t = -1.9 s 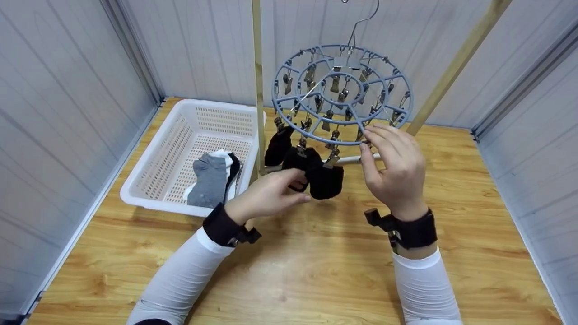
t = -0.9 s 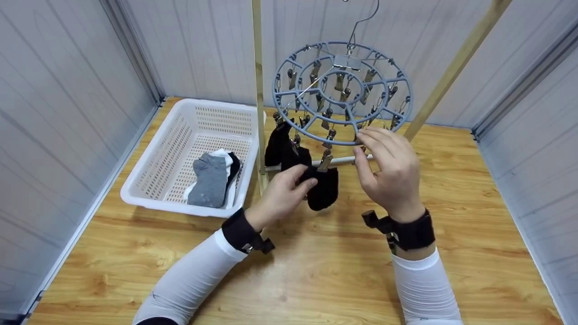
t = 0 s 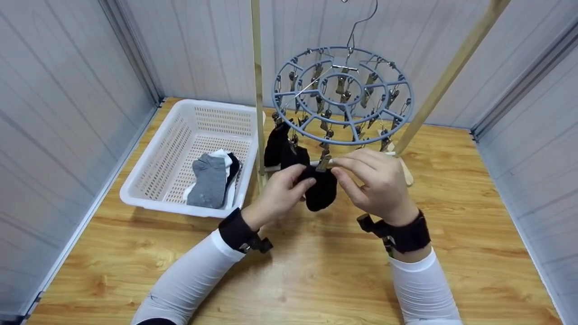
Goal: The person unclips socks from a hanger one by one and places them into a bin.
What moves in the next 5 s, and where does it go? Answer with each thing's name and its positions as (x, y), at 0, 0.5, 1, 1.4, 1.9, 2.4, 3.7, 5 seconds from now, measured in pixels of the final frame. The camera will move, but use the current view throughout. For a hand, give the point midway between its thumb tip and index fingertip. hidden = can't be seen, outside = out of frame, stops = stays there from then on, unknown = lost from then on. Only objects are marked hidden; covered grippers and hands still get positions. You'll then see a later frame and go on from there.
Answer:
right hand: (331, 163) (321, 153) (318, 155) (319, 157) (321, 158) (322, 159) (329, 153) (347, 139)

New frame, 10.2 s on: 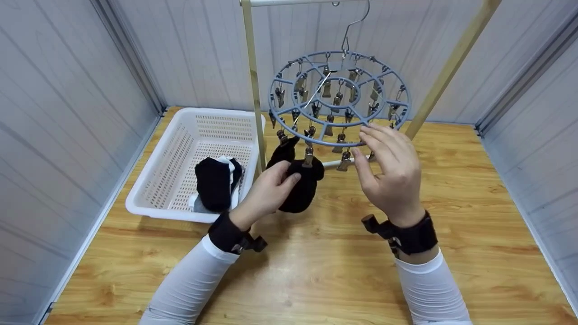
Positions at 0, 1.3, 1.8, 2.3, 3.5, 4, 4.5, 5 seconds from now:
black sock: (301, 186) (305, 192) (310, 195) (311, 198) (310, 199) (301, 198) (287, 192) (275, 184)
left hand: (292, 175) (299, 182) (303, 185) (305, 188) (305, 190) (298, 188) (283, 182) (271, 174)
right hand: (353, 140) (349, 143) (326, 160) (315, 157) (321, 161) (325, 156) (324, 157) (333, 154)

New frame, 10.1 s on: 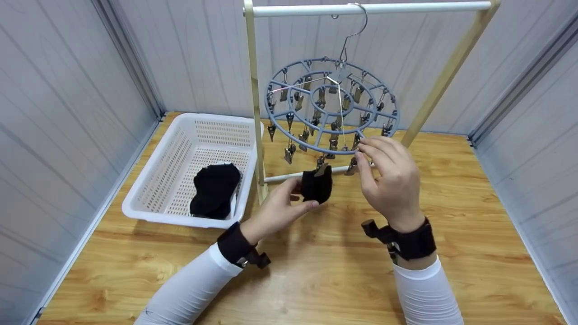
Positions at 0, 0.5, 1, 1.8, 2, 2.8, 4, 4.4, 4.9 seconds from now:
black sock: (316, 187) (316, 197) (316, 199) (316, 204) (317, 205) (316, 204) (310, 210) (303, 207) (298, 202)
left hand: (312, 190) (310, 190) (312, 190) (313, 191) (313, 192) (312, 191) (309, 196) (304, 195) (295, 189)
right hand: (355, 147) (357, 147) (329, 168) (319, 163) (319, 163) (321, 168) (326, 166) (328, 164) (335, 160)

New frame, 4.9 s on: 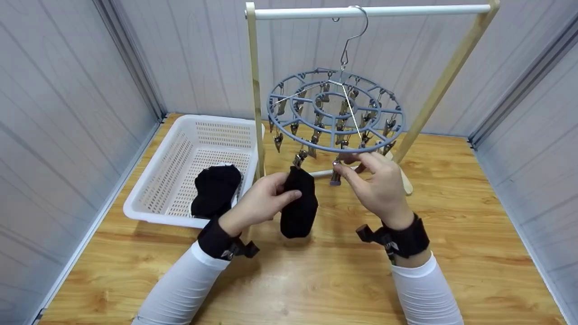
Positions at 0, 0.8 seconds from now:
right hand: (336, 162) (361, 143)

